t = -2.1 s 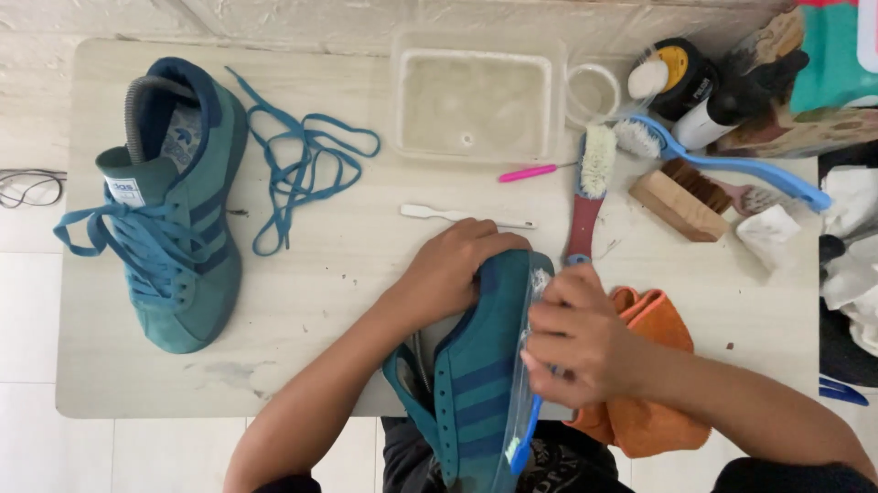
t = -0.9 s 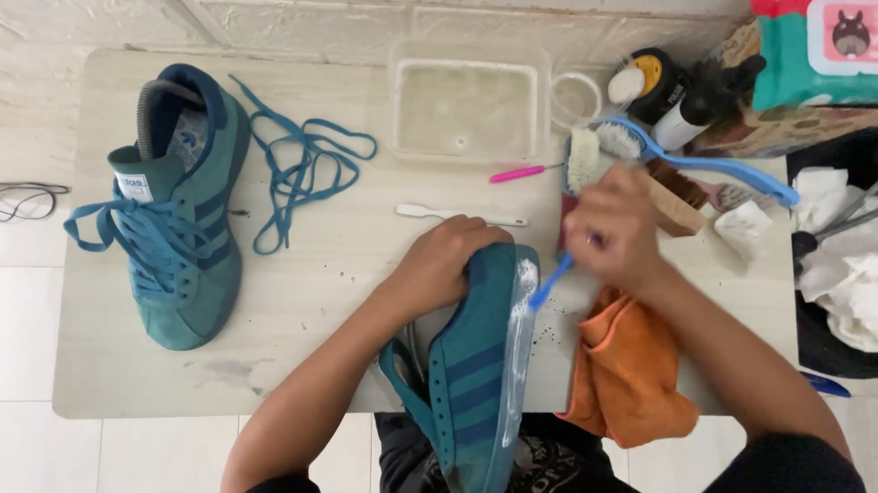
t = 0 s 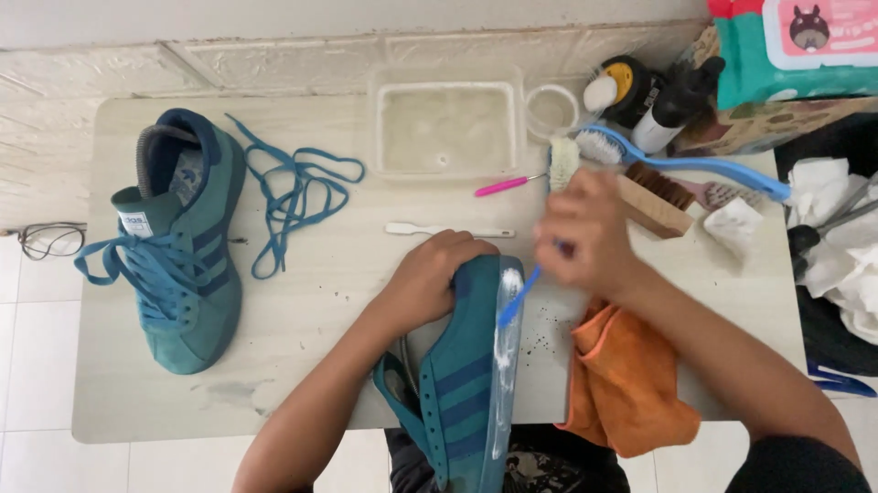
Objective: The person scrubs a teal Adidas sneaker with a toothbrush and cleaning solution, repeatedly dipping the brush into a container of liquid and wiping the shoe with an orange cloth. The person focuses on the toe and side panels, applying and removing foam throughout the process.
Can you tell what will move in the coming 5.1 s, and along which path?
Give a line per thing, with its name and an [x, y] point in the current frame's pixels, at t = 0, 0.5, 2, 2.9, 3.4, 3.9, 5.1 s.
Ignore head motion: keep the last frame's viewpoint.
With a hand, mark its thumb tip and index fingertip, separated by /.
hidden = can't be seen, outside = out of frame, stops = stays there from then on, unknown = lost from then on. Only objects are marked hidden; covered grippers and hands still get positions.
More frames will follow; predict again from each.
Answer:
blue toothbrush: [525, 289] [537, 283] [543, 262] [526, 329] [529, 326] [525, 314] [522, 354]
right hand: [534, 233]/[554, 247] [546, 227]/[565, 241] [554, 209]/[571, 227] [530, 269]/[548, 287] [540, 269]/[556, 285] [538, 255]/[563, 277] [523, 295]/[547, 308]

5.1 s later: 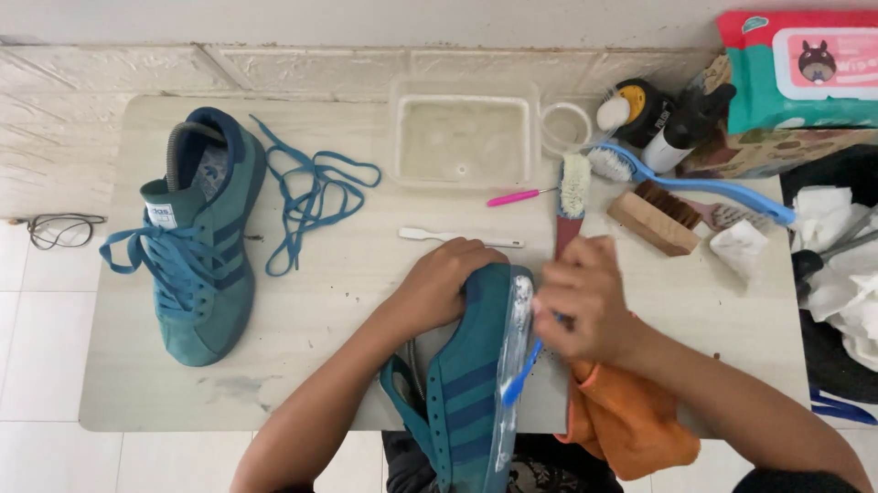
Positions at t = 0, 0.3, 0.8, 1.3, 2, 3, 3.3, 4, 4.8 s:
blue toothbrush: [530, 362] [532, 349] [535, 344] [535, 311] [547, 270] [548, 282] [552, 275] [538, 322] [540, 301]
right hand: [533, 303]/[555, 318] [535, 291]/[555, 304] [537, 283]/[557, 303] [546, 261]/[561, 278] [564, 221]/[584, 243] [571, 235]/[581, 250] [575, 227]/[593, 248] [559, 267]/[572, 285] [561, 252]/[573, 268]

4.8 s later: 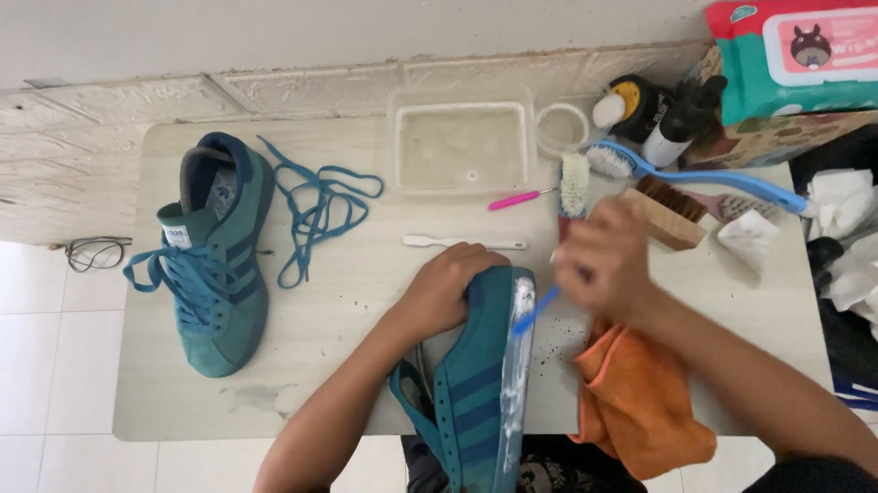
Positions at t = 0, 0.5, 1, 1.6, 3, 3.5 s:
blue toothbrush: [543, 303] [536, 330] [557, 274] [552, 293] [551, 295] [538, 344]
left hand: [503, 292]/[511, 270] [501, 293]/[511, 269] [502, 293]/[513, 268] [501, 291]/[511, 268] [502, 291]/[512, 268] [482, 292]/[511, 274]
right hand: [561, 253]/[575, 268] [545, 277]/[556, 291] [575, 222]/[597, 245] [565, 241]/[580, 257] [568, 243]/[584, 258] [556, 281]/[572, 293]

